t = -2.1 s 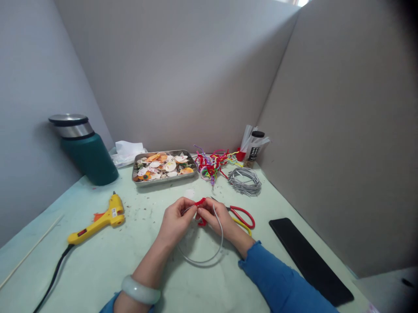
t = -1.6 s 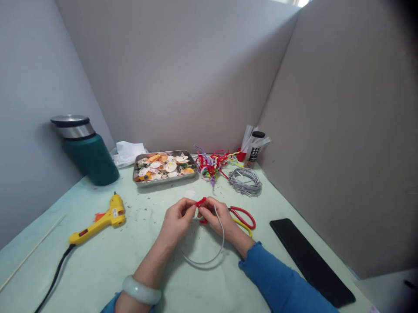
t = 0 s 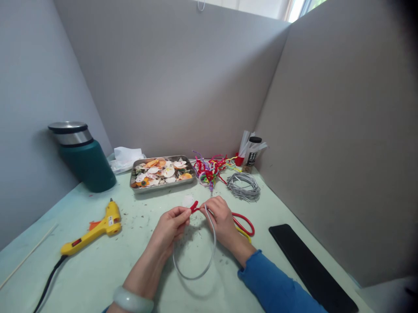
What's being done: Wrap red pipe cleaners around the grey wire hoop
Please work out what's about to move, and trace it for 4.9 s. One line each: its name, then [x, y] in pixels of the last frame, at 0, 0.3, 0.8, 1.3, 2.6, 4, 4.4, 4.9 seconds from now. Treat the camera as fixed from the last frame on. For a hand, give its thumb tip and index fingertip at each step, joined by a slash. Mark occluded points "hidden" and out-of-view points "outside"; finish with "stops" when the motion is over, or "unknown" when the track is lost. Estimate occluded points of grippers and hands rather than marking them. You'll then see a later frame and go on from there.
grey wire hoop: [193, 278] [192, 299] outside [198, 283] [200, 287] [199, 282] [197, 282] [198, 286]
red pipe cleaner: [195, 207] [199, 213] [203, 223] [196, 212] [198, 212] [196, 212] [197, 213] [192, 222]
left hand: [193, 209]/[190, 215] [197, 216]/[192, 224] [204, 227]/[200, 234] [197, 215]/[192, 218] [197, 210]/[193, 216] [198, 214]/[194, 214] [198, 219]/[197, 216] [198, 216]/[199, 214]
right hand: [204, 209]/[202, 214] [202, 211]/[199, 216] [201, 217]/[196, 219] [198, 218]/[198, 214] [197, 219]/[198, 214] [199, 216]/[196, 209] [196, 218]/[194, 209] [196, 221]/[191, 219]

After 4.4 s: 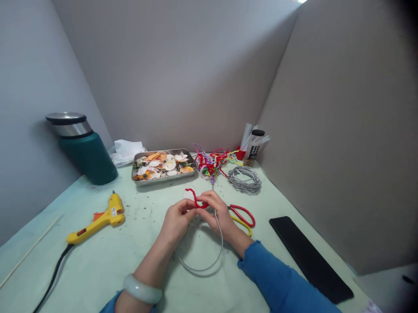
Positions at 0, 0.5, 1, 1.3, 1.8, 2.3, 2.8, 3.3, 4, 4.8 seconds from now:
grey wire hoop: [200, 270] [201, 273] [200, 275] [201, 269] [200, 269] [200, 268] [200, 263] [201, 263] [198, 264] [187, 264]
red pipe cleaner: [199, 205] [194, 213] [189, 215] [194, 211] [199, 205] [200, 205] [198, 201] [201, 203] [200, 201] [193, 197]
left hand: [200, 210]/[199, 208] [200, 208]/[201, 205] [197, 203]/[196, 211] [200, 205]/[199, 209] [201, 208]/[202, 207] [201, 209]/[201, 206] [198, 205]/[197, 204] [199, 207]/[198, 206] [197, 204]/[197, 204] [192, 200]/[192, 203]
right hand: [199, 210]/[196, 201] [198, 212]/[193, 211] [197, 215]/[191, 212] [201, 208]/[199, 202] [202, 207]/[200, 205] [201, 207]/[196, 202] [195, 215]/[199, 225] [199, 212]/[197, 219] [199, 206]/[200, 213] [202, 207]/[201, 196]

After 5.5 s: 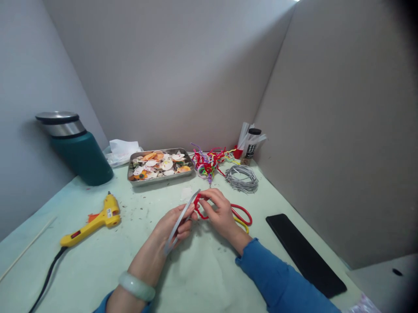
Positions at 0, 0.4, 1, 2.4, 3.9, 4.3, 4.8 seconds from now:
grey wire hoop: [170, 245] [170, 248] [183, 263] [167, 241] [203, 270] [203, 268] [204, 265]
right hand: [203, 201]/[199, 197] [203, 201]/[200, 200] [207, 197]/[202, 197] [201, 208]/[201, 214] [197, 207]/[196, 204] [198, 205]/[197, 203] [199, 203]/[199, 202]

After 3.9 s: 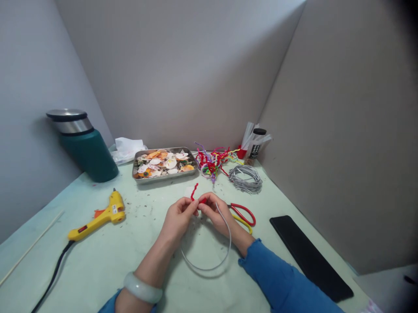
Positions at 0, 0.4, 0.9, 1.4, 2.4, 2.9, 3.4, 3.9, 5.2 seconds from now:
grey wire hoop: [206, 269] [206, 267] [207, 264] [205, 264] [203, 264] [198, 273] [204, 268] stops

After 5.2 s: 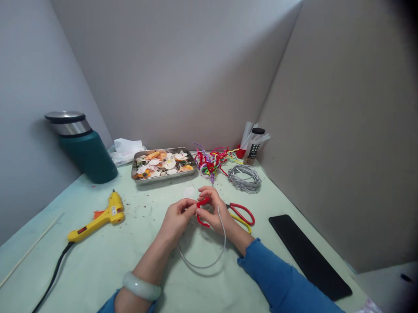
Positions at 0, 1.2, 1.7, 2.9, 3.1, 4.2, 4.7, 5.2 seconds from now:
grey wire hoop: [202, 268] [201, 265] [202, 269] [205, 284] [205, 282] [199, 268] [196, 266] [199, 269]
red pipe cleaner: [201, 204] [204, 204] [206, 205] [208, 214] [207, 213] [200, 203] stops
left hand: [200, 206]/[200, 207] [200, 204]/[200, 206] [202, 207]/[203, 210] [206, 213]/[205, 213] [206, 212]/[202, 214] [199, 203]/[196, 207] stops
right hand: [198, 210]/[200, 198] [198, 211]/[198, 211] [203, 209]/[200, 209] [204, 204]/[204, 200] [204, 204]/[203, 199] [199, 208]/[200, 210] stops

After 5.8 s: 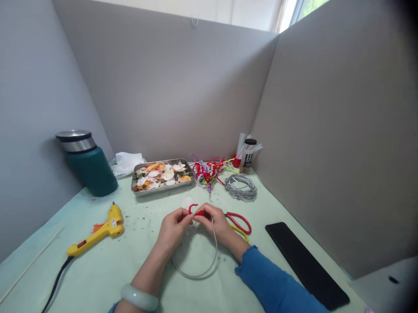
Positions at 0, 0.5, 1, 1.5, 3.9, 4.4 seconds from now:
grey wire hoop: [195, 277] [195, 282] [200, 281] [211, 277] [219, 264] [217, 269]
red pipe cleaner: [197, 212] [198, 217] [199, 217] stops
right hand: [195, 219]/[196, 219] [209, 168]/[205, 167] [213, 185]/[213, 183] [211, 164]/[213, 166] [221, 162]/[223, 162] [220, 159]/[221, 159]

